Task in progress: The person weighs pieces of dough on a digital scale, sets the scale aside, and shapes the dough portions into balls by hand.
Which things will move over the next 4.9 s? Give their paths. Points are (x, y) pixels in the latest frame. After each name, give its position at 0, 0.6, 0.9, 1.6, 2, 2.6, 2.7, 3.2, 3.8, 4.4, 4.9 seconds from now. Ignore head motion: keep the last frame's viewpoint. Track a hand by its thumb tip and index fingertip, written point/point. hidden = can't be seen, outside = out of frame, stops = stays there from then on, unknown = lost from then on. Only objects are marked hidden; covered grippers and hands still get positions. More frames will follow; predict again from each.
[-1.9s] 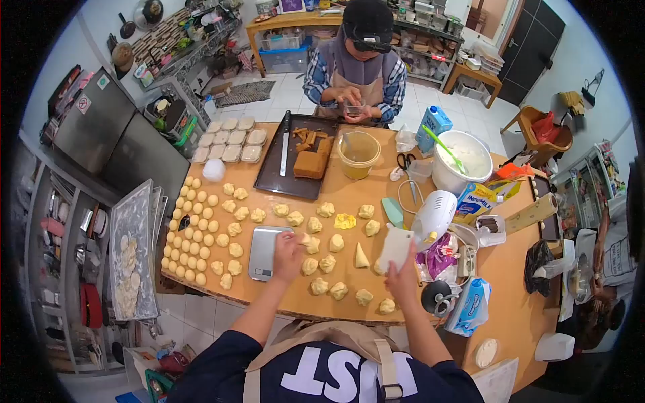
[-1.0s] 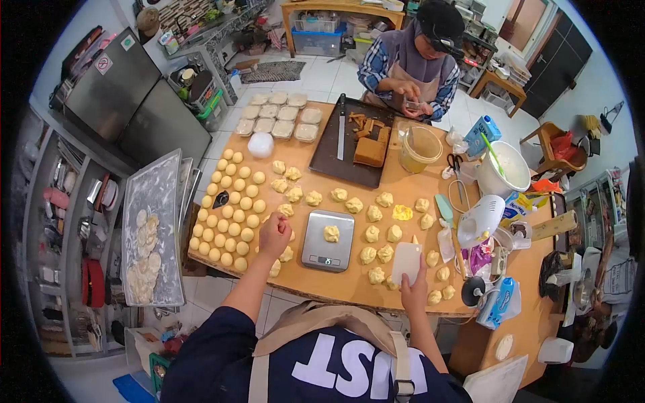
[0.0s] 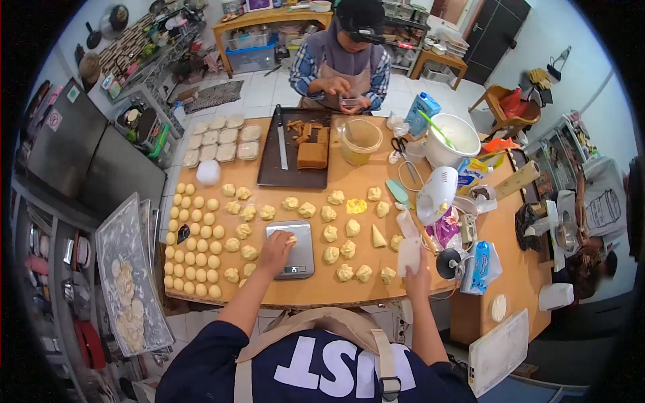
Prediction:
white plastic dough scraper: (408, 256) (386, 226) (377, 235) (403, 249) (413, 239) (426, 241) (427, 239) (437, 241) (436, 241) (435, 243) (430, 244)
lumpy dough piece: (290, 240) (329, 251) (338, 239) (385, 221) (381, 222) (381, 222) (381, 222) (381, 222) (381, 222) (380, 221) (375, 236)
wedge-shaped dough piece: (378, 238) (378, 238) (376, 246) (393, 251) (384, 246) (294, 246) (294, 247) (294, 247) (320, 229) (385, 262) (385, 262)
left hand: (293, 245)/(292, 236) (333, 256)/(331, 246) (340, 245)/(338, 235) (385, 229)/(384, 218) (385, 262)/(384, 250) (290, 249)/(280, 239) (275, 236)/(260, 230) (245, 220)/(219, 213) (322, 234)/(315, 222) (382, 234)/(382, 222) (382, 243)/(378, 230)
right hand: (408, 267)/(423, 245) (388, 239)/(397, 216) (386, 247)/(384, 224) (407, 256)/(404, 240) (416, 252)/(417, 236) (428, 251)/(434, 234) (429, 251)/(435, 233) (437, 252)/(444, 235) (435, 252)/(444, 235) (435, 257)/(443, 239) (430, 256)/(437, 237)

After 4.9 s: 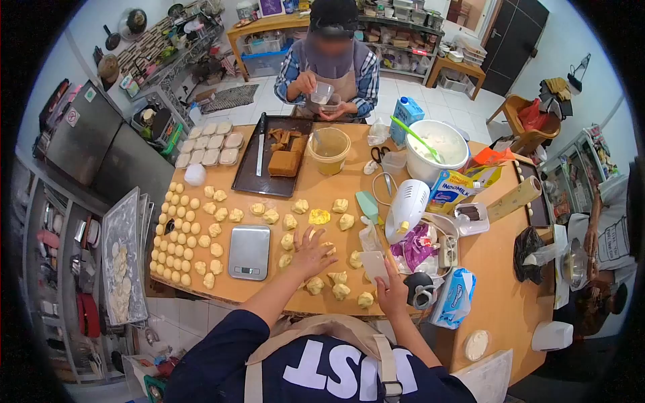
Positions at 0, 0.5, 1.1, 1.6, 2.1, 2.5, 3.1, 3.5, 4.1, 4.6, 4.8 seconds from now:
silver digital scale: (249, 252) (249, 252) (249, 252) (249, 252) (249, 252) (249, 252) (249, 252) (249, 252) (292, 266) (454, 257) (446, 242)
white plastic dough scraper: (374, 266) (375, 268) (378, 267) (369, 241) (375, 227) (376, 230) (366, 229) (369, 233) stops
wedge-shaped dough piece: (338, 276) (341, 263) stops
left hand: (334, 257)/(330, 243) (341, 269)/(339, 262) (335, 266)/(330, 246) (235, 255)/(219, 242) (217, 265)/(205, 252) (223, 264)/(213, 250) (236, 267)/(223, 250) (246, 270)/(230, 251) (244, 274)/(239, 255) (262, 276)/(255, 252) (260, 274)/(253, 252)
right hand: (379, 279)/(388, 259) (380, 283)/(390, 263) (384, 287)/(395, 261) (371, 264)/(365, 241) (373, 249)/(372, 224) (378, 248)/(380, 224) (348, 250)/(357, 223) (258, 273)/(266, 262) (311, 286)/(314, 276) (470, 282)/(471, 274) (465, 252)/(466, 249)

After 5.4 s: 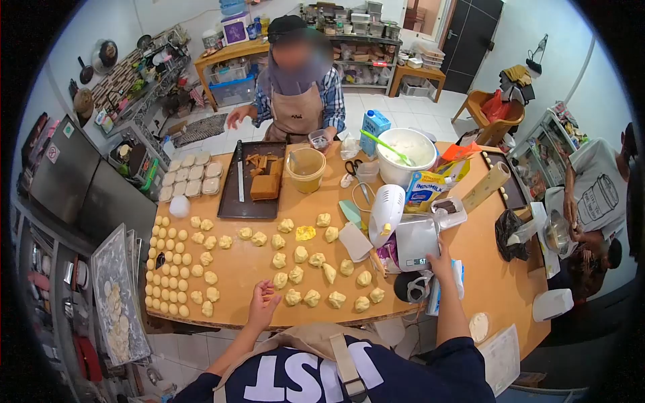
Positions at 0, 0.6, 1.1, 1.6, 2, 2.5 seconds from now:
left hand: (280, 297)/(269, 281) (283, 300)/(269, 283) (243, 308)/(233, 295) (174, 317)/(172, 312) (156, 313)/(147, 300) (94, 295)/(108, 258)
right hand: (428, 255)/(439, 239) (439, 239)/(445, 229) (316, 275)/(317, 265) (289, 254)/(305, 233) (247, 252)/(252, 243) (136, 321)/(128, 285)

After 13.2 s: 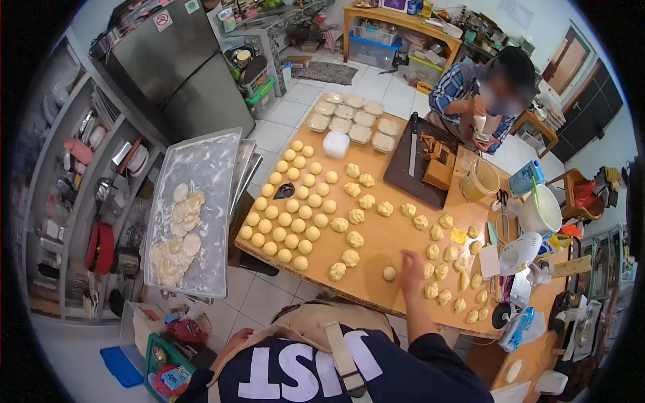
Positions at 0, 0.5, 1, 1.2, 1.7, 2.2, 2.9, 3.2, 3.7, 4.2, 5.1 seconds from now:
small round dough portion: (389, 273) (381, 279) (396, 282) (384, 266) (388, 285) (396, 279) (390, 286) (385, 281) (389, 287) (392, 283) (389, 279)
right hand: (398, 264)/(401, 258) (377, 268)/(380, 268) (385, 274)/(390, 274) (379, 268)/(385, 267) (378, 282)/(388, 277) (384, 283)/(395, 273) (380, 289)/(391, 278) (376, 284)/(385, 272) (379, 292)/(389, 279) (381, 290)/(391, 278) (379, 285)/(389, 272)

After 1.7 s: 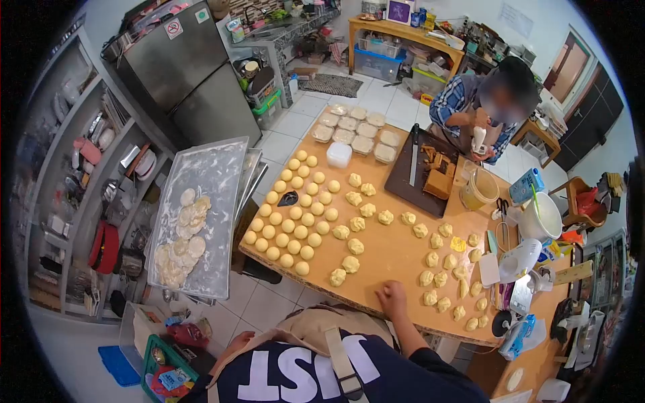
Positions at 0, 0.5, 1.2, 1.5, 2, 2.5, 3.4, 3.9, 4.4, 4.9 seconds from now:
small round dough portion: (387, 291) (395, 285) (389, 292) (384, 287) (388, 293) (391, 290) (388, 285) (382, 283) (370, 281) (309, 282)
right hand: (378, 289)/(387, 283) (384, 289)/(394, 279) (380, 296)/(390, 285) (376, 290)/(384, 278) (378, 298)/(388, 285) (380, 297)/(391, 284) (378, 291)/(389, 278) (370, 286)/(382, 272) (364, 291)/(378, 274) (343, 296)/(339, 287)

